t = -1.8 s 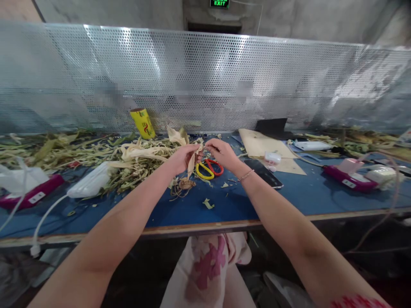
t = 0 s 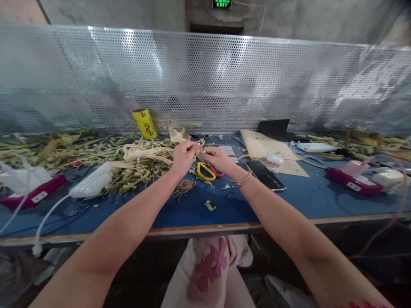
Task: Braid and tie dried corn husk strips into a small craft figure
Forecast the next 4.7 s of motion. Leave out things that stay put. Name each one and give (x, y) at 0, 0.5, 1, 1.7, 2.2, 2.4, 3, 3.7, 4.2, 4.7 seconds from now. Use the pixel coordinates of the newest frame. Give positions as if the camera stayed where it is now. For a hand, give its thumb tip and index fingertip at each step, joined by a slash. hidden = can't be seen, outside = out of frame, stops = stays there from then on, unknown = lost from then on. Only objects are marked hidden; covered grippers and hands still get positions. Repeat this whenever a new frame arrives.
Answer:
red and yellow scissors: (205, 166) (205, 166) (205, 166) (205, 166) (204, 164) (203, 166) (209, 149) (202, 153) stops
braided corn husk piece: (199, 150) (198, 149) (202, 148) (203, 149) (187, 140) (187, 142) (179, 142) (171, 138) (173, 139) (175, 140)
left hand: (199, 145)/(202, 149) (196, 142)/(197, 147) (206, 151)/(207, 144) (206, 150)/(204, 146) (192, 142)/(190, 138) (193, 144)/(192, 140) (184, 143)/(184, 141) (177, 134)/(170, 132) (180, 137)/(173, 134) (180, 140)/(174, 135)
right hand: (200, 155)/(209, 159) (199, 150)/(203, 154) (204, 146)/(208, 153) (203, 147)/(207, 152) (208, 172)/(212, 170) (205, 171)/(209, 168) (214, 159)/(212, 159) (199, 164)/(207, 160) (198, 166)/(207, 161) (199, 161)/(207, 162)

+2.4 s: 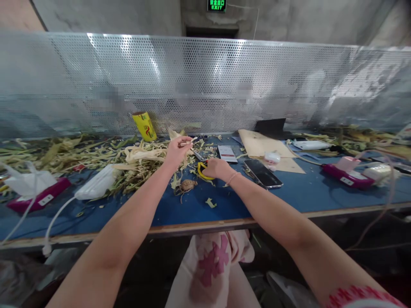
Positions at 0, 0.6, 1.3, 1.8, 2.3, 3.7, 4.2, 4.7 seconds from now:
red and yellow scissors: (203, 165) (208, 149) (202, 153) (202, 154) (202, 155) stops
braided corn husk piece: (187, 143) (180, 143) (172, 139) (174, 140) (176, 141) (171, 138) (180, 143) (181, 145)
left hand: (193, 145)/(192, 141) (185, 143)/(185, 141) (178, 135)/(170, 133) (180, 138)/(174, 135) (181, 141)/(174, 137) (174, 133)/(169, 133) (178, 135)/(177, 136) (179, 136)/(179, 136)
right hand: (205, 170)/(209, 167) (214, 159)/(212, 158) (199, 163)/(208, 159) (198, 165)/(207, 160) (199, 161)/(207, 162) (202, 156)/(209, 156) stops

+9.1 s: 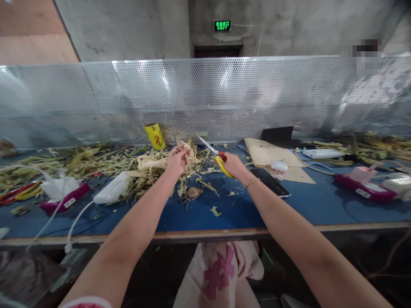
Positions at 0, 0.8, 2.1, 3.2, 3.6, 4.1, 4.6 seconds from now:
braided corn husk piece: (186, 152) (206, 162) (194, 158) (197, 154) (197, 154) (196, 154) (186, 147)
left hand: (188, 148)/(183, 146) (208, 157)/(206, 156) (195, 150)/(194, 147) (196, 151)/(193, 148) (197, 151)/(193, 148) (195, 151)/(191, 146) (191, 149)/(188, 143)
right hand: (214, 160)/(221, 162) (208, 157)/(217, 156) (215, 162)/(221, 154) (217, 162)/(219, 156) (218, 161)/(219, 156) (223, 160)/(223, 159) (219, 160)/(221, 155)

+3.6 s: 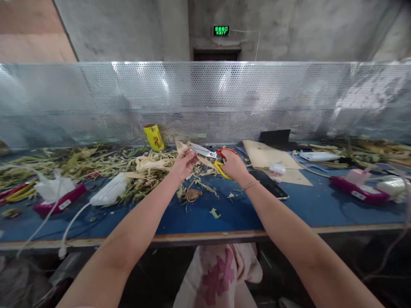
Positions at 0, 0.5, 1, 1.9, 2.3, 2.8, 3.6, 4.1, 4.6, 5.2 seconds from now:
red and yellow scissors: (215, 157) (217, 156) (215, 157) (212, 158) (213, 158) (213, 158) (214, 158) (214, 157) (215, 158) (241, 147)
braided corn husk piece: (196, 156) (196, 156) (185, 149) (183, 151) (187, 153) (188, 154) (189, 154) (189, 155) (189, 155) (194, 155)
left hand: (196, 152)/(192, 150) (195, 152)/(191, 148) (190, 151)/(188, 145) (192, 155)/(182, 148) (197, 156)/(186, 149) (197, 157)/(187, 149) (197, 157)/(188, 150) (198, 157)/(189, 151) (198, 157)/(189, 151) (199, 158)/(195, 152)
right hand: (217, 163)/(218, 158) (222, 162)/(222, 161) (218, 162)/(220, 157) (215, 165)/(219, 159) (216, 165)/(220, 159) (220, 165)/(221, 158) (220, 164)/(222, 159) (220, 164)/(221, 159) (221, 163)/(221, 160) (239, 154)/(240, 155)

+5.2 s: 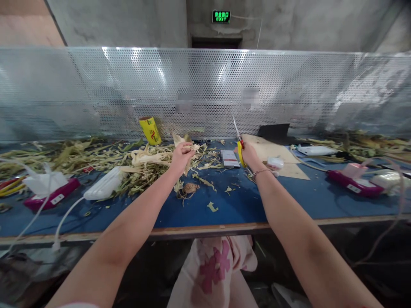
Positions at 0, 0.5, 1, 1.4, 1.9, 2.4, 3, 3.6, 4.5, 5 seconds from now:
red and yellow scissors: (240, 141) (232, 148) (227, 148) (225, 149) (221, 153) (224, 148) (213, 155) (214, 155) (212, 154) (209, 156)
braided corn husk piece: (191, 149) (192, 148) (187, 150) (187, 150) (186, 149) (186, 147) (186, 141) (192, 144) (188, 144) (192, 142)
left hand: (196, 152)/(192, 145) (196, 152)/(191, 146) (189, 146)/(182, 142) (187, 144)/(182, 144) (185, 143)/(180, 144) (185, 146)/(180, 145) (184, 144)/(179, 146) (192, 148)/(188, 146) (186, 145)/(186, 146) (189, 145)/(188, 146)
right hand: (237, 148)/(238, 149) (230, 155)/(232, 158) (228, 152)/(230, 152) (225, 155)/(228, 152) (224, 157)/(226, 154) (223, 154)/(228, 152) (210, 161)/(217, 158) (209, 159)/(216, 165) (208, 161)/(215, 161) (203, 162)/(213, 166)

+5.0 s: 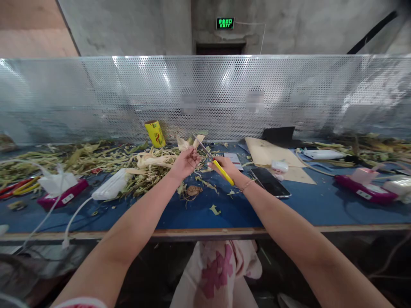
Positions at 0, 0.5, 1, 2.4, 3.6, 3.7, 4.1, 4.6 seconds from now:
braided corn husk piece: (195, 145) (193, 150) (191, 151) (185, 148) (186, 148) (187, 148) (187, 147) (183, 146)
left hand: (193, 148)/(192, 149) (194, 147)/(190, 150) (192, 145)/(188, 151) (184, 141)/(183, 146) stops
right hand: (206, 164)/(216, 169) (212, 158)/(219, 159) (215, 164)/(222, 162) (215, 164)/(223, 164) (215, 166)/(224, 168) stops

